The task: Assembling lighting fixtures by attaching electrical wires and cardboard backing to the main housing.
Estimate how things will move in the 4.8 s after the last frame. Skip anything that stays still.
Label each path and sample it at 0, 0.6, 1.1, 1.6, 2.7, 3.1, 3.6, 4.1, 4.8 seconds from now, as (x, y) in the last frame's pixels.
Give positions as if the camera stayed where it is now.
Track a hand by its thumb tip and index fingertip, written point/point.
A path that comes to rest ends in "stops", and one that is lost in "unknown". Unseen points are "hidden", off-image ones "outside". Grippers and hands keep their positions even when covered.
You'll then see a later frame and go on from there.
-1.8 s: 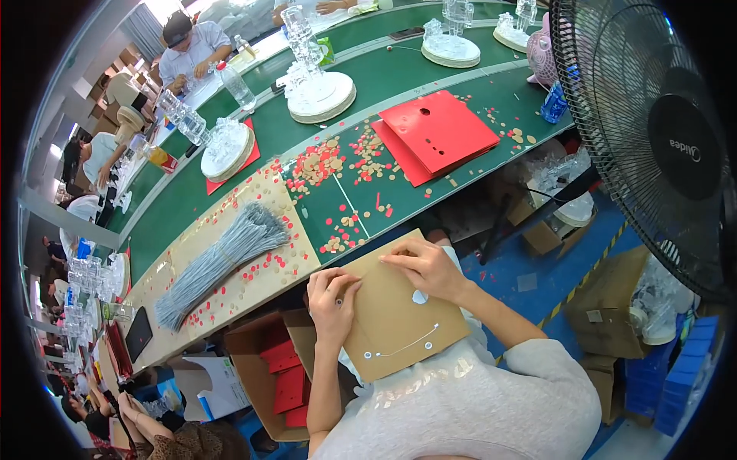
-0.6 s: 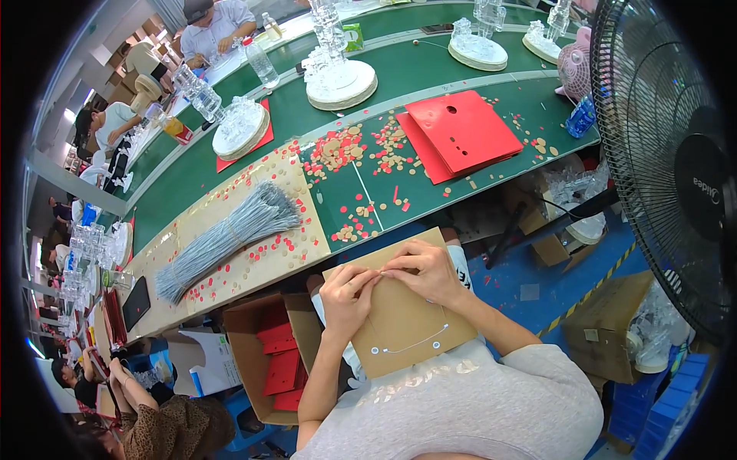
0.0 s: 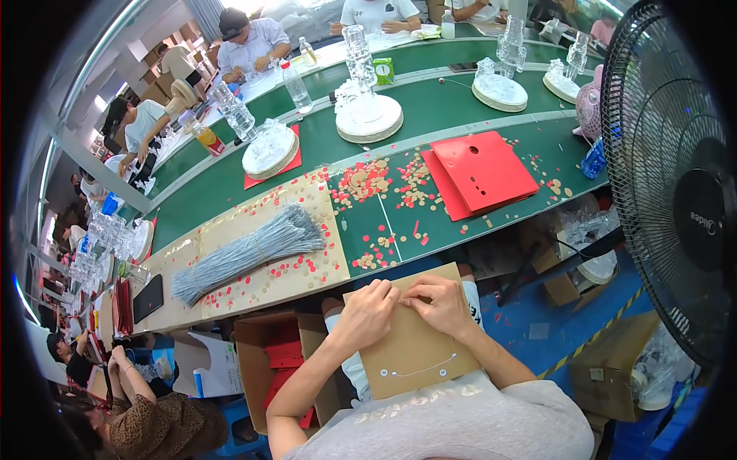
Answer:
red and brown cardboard backing: (412, 336) (413, 336) (417, 331) (414, 336) (417, 338) (411, 328) (414, 321) (428, 68) (416, 130)
clear tower lamp with round white base: hidden hidden hidden hidden hidden hidden hidden (465, 139) (420, 100)
clear tower lamp with round white base: (365, 99) (365, 99) (365, 99) (365, 99) (365, 99) (365, 99) (365, 99) (365, 99) (294, 49)
thin silver wire tie: (424, 369) (425, 368) (431, 363) (423, 366) (424, 366) (419, 362) (419, 361) (390, 74) hidden
left hand: (389, 305)/(392, 297) (390, 313)/(393, 300) (400, 315)/(393, 298) (386, 312)/(392, 291) (388, 317)/(397, 303) (380, 318)/(385, 294) (347, 295)/(348, 273) (296, 113)/(288, 101) (307, 61)/(280, 53)
right hand: (407, 300)/(409, 296) (409, 297)/(408, 294) (400, 290)/(393, 294) (407, 309)/(408, 300) (403, 297)/(408, 276) (430, 266)/(429, 250) (428, 325)/(427, 301) (459, 106)/(460, 84) (409, 96)/(412, 92)

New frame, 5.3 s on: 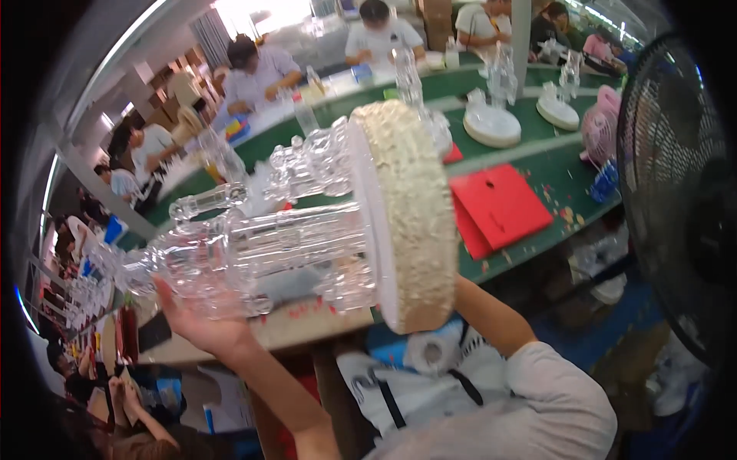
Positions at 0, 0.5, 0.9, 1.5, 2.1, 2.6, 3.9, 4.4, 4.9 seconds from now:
clear tower lamp with round white base: (322, 230) (508, 364) (470, 349) (425, 344) (440, 337) (434, 335) (424, 369) (409, 304) (416, 303)
red and brown cardboard backing: (501, 205) (501, 205) (501, 205) (501, 205) (501, 205) (501, 205) (455, 277) (431, 342) (431, 341)
left hand: (154, 283)/(168, 247) (431, 360)/(452, 353) (423, 354)/(440, 345) (427, 385)/(415, 354) (400, 371)/(382, 357) (424, 388)/(403, 387) (401, 384)/(413, 395) (391, 397)/(395, 386) (394, 388)/(395, 382)
right hand: (381, 212)/(364, 193) (557, 339)/(553, 326) (512, 347)/(518, 320) (483, 374)/(486, 369) (439, 405)/(442, 405) (440, 409)/(443, 393) (556, 286)/(542, 281) (482, 347)/(490, 318) (483, 353)/(487, 321)

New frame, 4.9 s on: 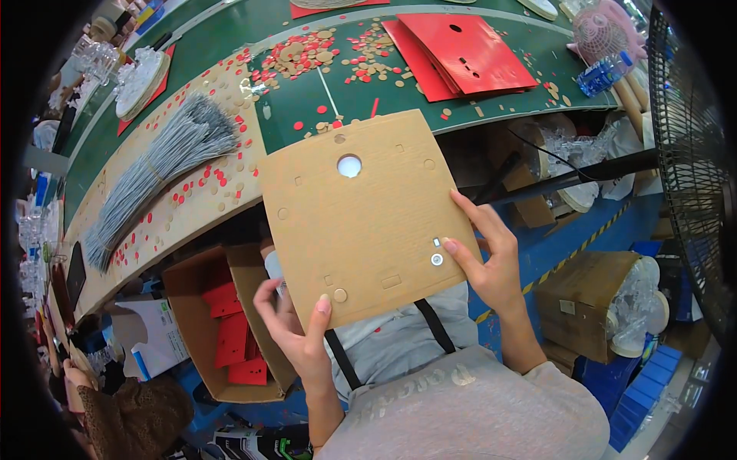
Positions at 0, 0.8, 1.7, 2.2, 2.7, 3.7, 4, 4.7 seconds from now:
clear tower lamp with round white base: (349, 167) (355, 174) (365, 191) (355, 194) (358, 194) (350, 186) (360, 169) (349, 174)
red and brown cardboard backing: (368, 219) (371, 224) (372, 240) (365, 243) (373, 244) (374, 225) (384, 218) (379, 216)
thin silver wire tie: hidden hidden hidden hidden hidden (504, 168) (521, 188) (563, 245)
left hand: (316, 296)/(319, 284) (351, 304)/(346, 256) (342, 275)/(331, 210) (337, 271)/(328, 210) (352, 263)/(342, 210) (404, 318)/(362, 215) (397, 312)/(407, 230) (397, 315)/(422, 264)
right hand: (450, 243)/(456, 193) (444, 224)/(423, 184) (375, 179)/(350, 151) (280, 148)/(274, 136) (232, 138)/(232, 131) (678, 227)/(675, 216) unknown

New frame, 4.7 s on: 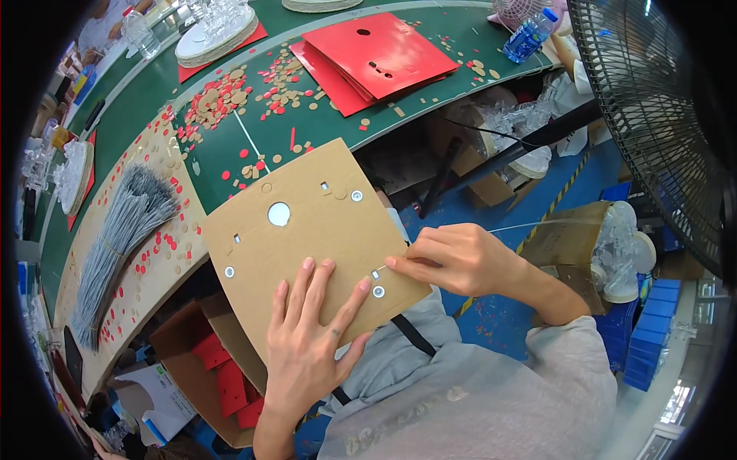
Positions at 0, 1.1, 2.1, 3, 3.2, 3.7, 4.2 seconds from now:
red and brown cardboard backing: (316, 247) (313, 245) (311, 246) (311, 244) (304, 249) (312, 253) (307, 261)
thin silver wire tie: (512, 228) (522, 222) (527, 241) (364, 280) (533, 235) (466, 236) (408, 252)
left hand: (361, 336)/(369, 284) (362, 335)/(369, 285) (361, 335)/(370, 284) (366, 321)/(346, 271) (361, 287)/(354, 264) (302, 324)/(296, 321) (277, 328)/(222, 285)
right hand: (423, 269)/(390, 258) (426, 280)/(387, 263) (425, 281)/(389, 261) (414, 278)/(389, 265) (405, 287)/(383, 264) (406, 317)/(380, 264) (342, 306)/(305, 301)

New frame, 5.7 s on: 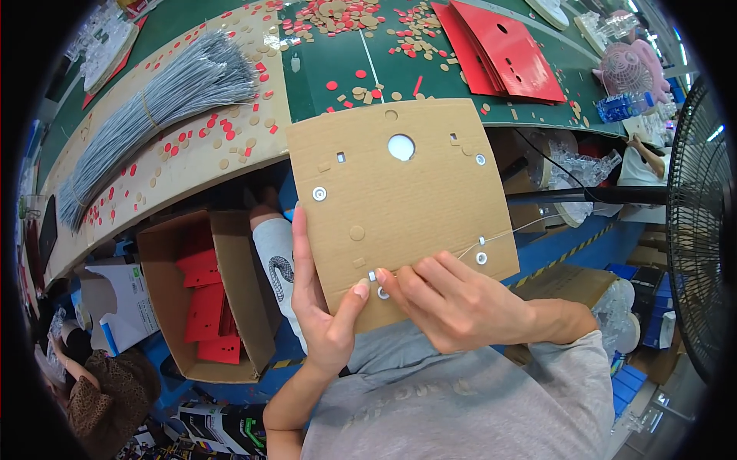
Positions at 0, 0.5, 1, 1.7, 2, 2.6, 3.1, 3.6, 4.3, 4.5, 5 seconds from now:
red and brown cardboard backing: (401, 209) (406, 211) (407, 207) (403, 210) (401, 210) (429, 210) (418, 227) (416, 229) stops
thin silver wire tie: (501, 235) (509, 237) (513, 233) (521, 241) (524, 237) (527, 230) (544, 229) (520, 258) (517, 257) stops
left hand: (364, 288)/(300, 207) (365, 287)/(301, 207) (367, 287)/(305, 207) (342, 278)/(334, 286) (343, 273)/(332, 276) (404, 262)/(430, 205) (413, 260)/(437, 205) (416, 265)/(444, 194) (423, 267)/(445, 184) (422, 270)/(445, 187) (417, 269)/(441, 187)
right hand: (425, 299)/(389, 270) (424, 294)/(394, 271) (422, 290)/(392, 271) (400, 315)/(382, 273) (399, 328)/(378, 280) (589, 201)/(574, 174) (554, 107)/(545, 93) (483, 201)/(474, 176) (481, 196)/(468, 171) (482, 197)/(471, 175) (475, 204)/(474, 191)

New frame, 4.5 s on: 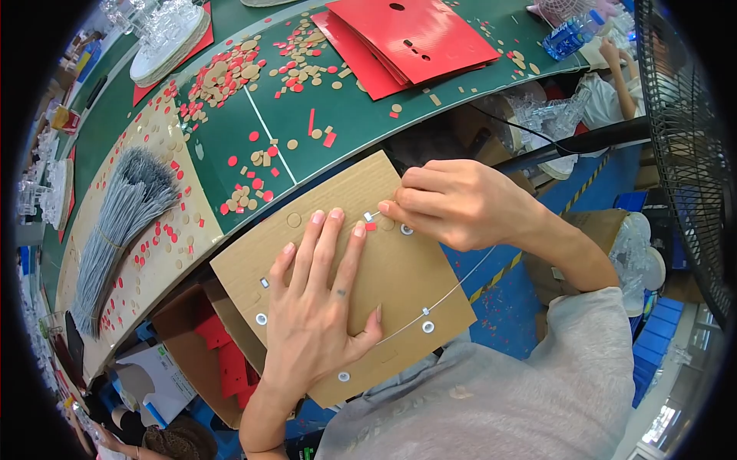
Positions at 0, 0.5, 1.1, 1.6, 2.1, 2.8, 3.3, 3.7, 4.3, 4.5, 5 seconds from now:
red and brown cardboard backing: (347, 278) (345, 281) (349, 289) (343, 281) (340, 288) (347, 299) (344, 296) (340, 296) (347, 290) (355, 284) (356, 282)
thin silver wire tie: (470, 274) (467, 273) (459, 288) (459, 219) (445, 231) (443, 223) (433, 220) (433, 225) (426, 223) (441, 300) (450, 261)
left hand: (369, 309)/(359, 226) (364, 309)/(355, 228) (346, 250)/(340, 219) (293, 266)/(287, 268) (250, 272)/(220, 238) (279, 283)/(226, 227) (277, 281)/(224, 224) (274, 284)/(222, 222) (279, 284)/(225, 221) (280, 277)/(235, 222) (259, 274)/(263, 281)
right hand: (412, 215)/(387, 199) (408, 224)/(399, 214) (407, 233)/(388, 216) (381, 287)/(368, 259) (315, 261)/(282, 259) (353, 275)/(299, 264) (349, 278)/(296, 266) (339, 277)/(295, 266) (343, 273)/(308, 257) (332, 274)/(301, 257) (439, 260)/(447, 235)

